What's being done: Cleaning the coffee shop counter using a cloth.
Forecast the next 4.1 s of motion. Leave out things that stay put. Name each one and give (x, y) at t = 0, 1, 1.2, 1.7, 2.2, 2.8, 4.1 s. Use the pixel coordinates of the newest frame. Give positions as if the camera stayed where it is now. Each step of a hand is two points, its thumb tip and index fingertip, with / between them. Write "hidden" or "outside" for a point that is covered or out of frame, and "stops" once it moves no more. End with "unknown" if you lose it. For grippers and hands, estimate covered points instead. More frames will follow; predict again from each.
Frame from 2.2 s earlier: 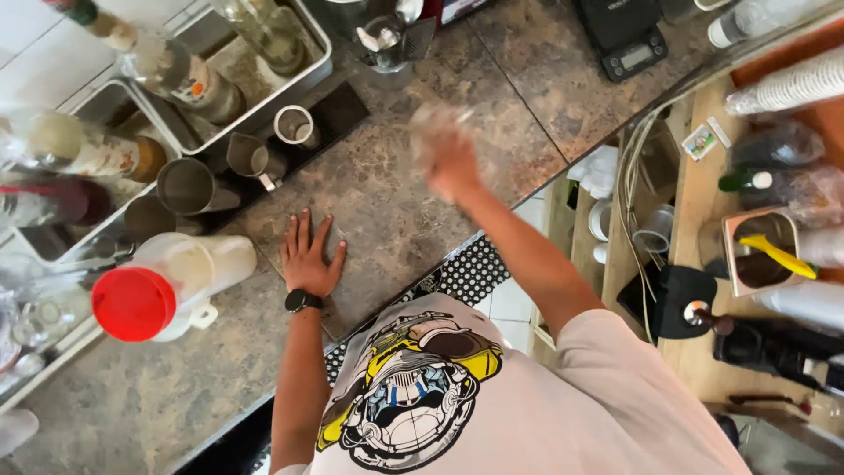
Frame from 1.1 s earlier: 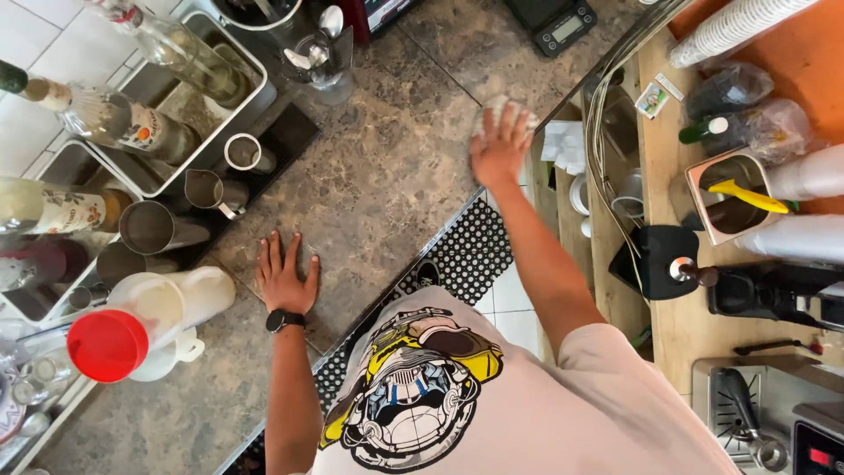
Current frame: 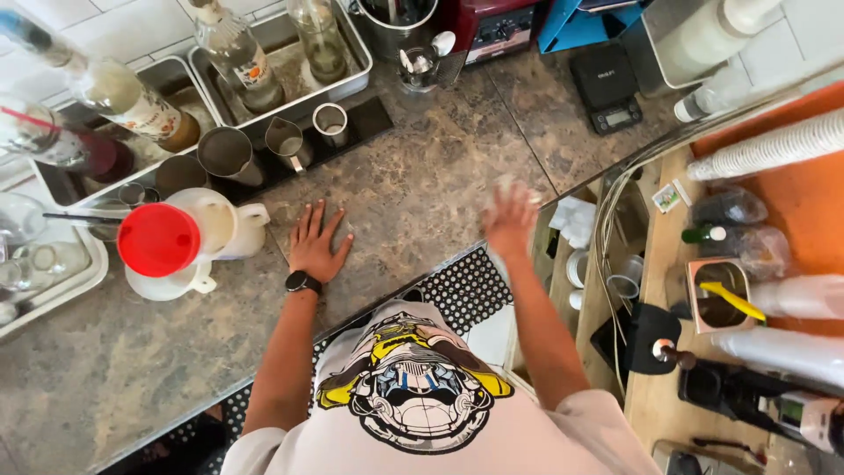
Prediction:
pale cleaning cloth: (514, 199) (403, 201) (367, 249) (377, 223) (431, 192) (471, 189) (523, 155)
left hand: (351, 238)/(342, 210) (332, 275)/(323, 251) (317, 276)/(309, 254) (316, 276)/(309, 253) (314, 280)/(306, 255) (317, 277)/(308, 254) (361, 214)/(347, 190)
right hand: (486, 212)/(496, 183) (375, 213)/(382, 184) (350, 282)/(340, 253) (355, 249)/(353, 220) (398, 199)/(408, 172) (439, 195)/(458, 172) (495, 166)/(510, 141)

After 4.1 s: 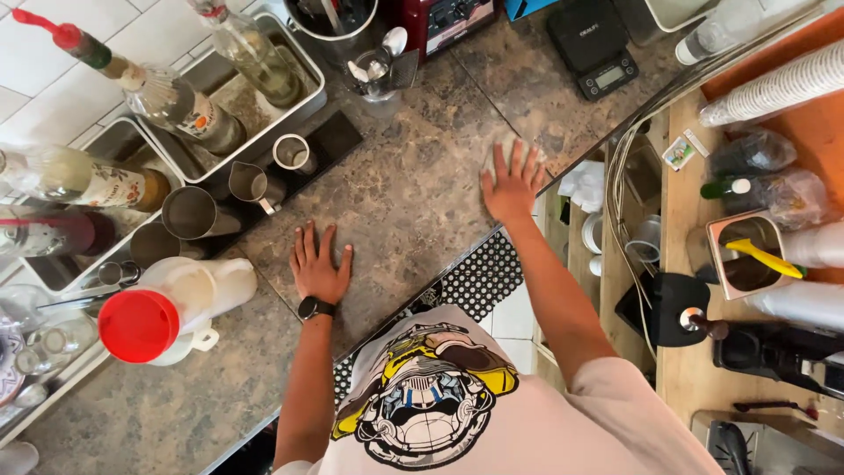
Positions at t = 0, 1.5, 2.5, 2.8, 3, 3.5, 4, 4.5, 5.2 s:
pale cleaning cloth: (512, 158) (471, 169) (545, 141) (458, 179) (515, 167) (444, 186) (486, 152) (525, 143) (494, 149)
right hand: (483, 174)/(496, 145) (445, 192)/(447, 162) (509, 155)/(521, 127) (437, 208)/(435, 180) (491, 186)/(489, 162) (428, 217)/(421, 189) (455, 179)/(459, 147) (488, 158)/(502, 131) (462, 173)/(470, 140)

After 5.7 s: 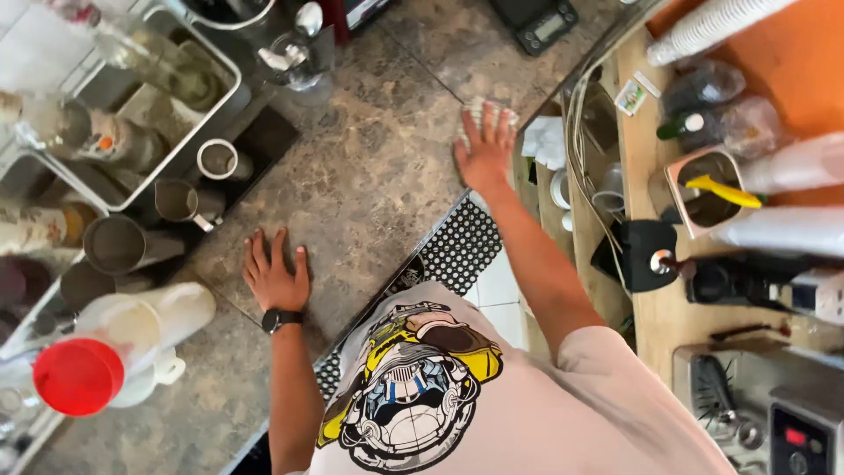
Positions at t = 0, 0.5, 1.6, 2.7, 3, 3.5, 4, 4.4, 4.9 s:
pale cleaning cloth: (488, 121) (451, 182) (444, 175) (428, 162) (457, 69) (340, 50) (468, 45) (381, 108) outside
glass cup holding spoons and forks: (295, 57) (295, 57) (295, 57) (352, 144) (313, 176) (303, 183) stops
left hand: (302, 249)/(284, 230) (310, 245)/(290, 224) (319, 240)/(294, 232) (380, 170)/(333, 132) (348, 196)/(296, 168) (339, 202)/(298, 171) (341, 207)/(298, 171) (337, 203)/(293, 174) (342, 203)/(300, 177)
right hand: (455, 142)/(462, 111) (428, 204)/(427, 170) (411, 202)/(414, 168) (420, 204)/(404, 170) (425, 94)/(445, 57) (331, 88)/(321, 49) (446, 69)/(458, 33) (372, 130)/(376, 112) outside

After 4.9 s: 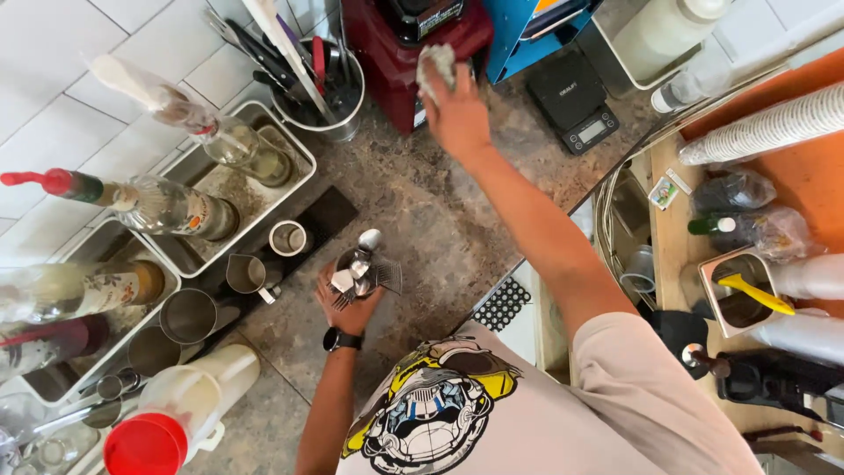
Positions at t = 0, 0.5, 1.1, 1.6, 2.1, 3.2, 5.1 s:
pale cleaning cloth: (435, 70) (425, 76) (463, 64) (452, 64) (440, 75) outside hidden
glass cup holding spoons and forks: (357, 270) (355, 271) (340, 268) (350, 263) stops
left hand: (382, 284)/(346, 260) (380, 282)/(345, 257) (365, 281)/(332, 262) (378, 279)/(332, 256) (382, 277)/(330, 259) stops
right hand: (425, 94)/(423, 59) (424, 105)/(414, 69) (460, 96)/(452, 54) (447, 95)/(440, 61) (434, 100)/(425, 69) outside unknown

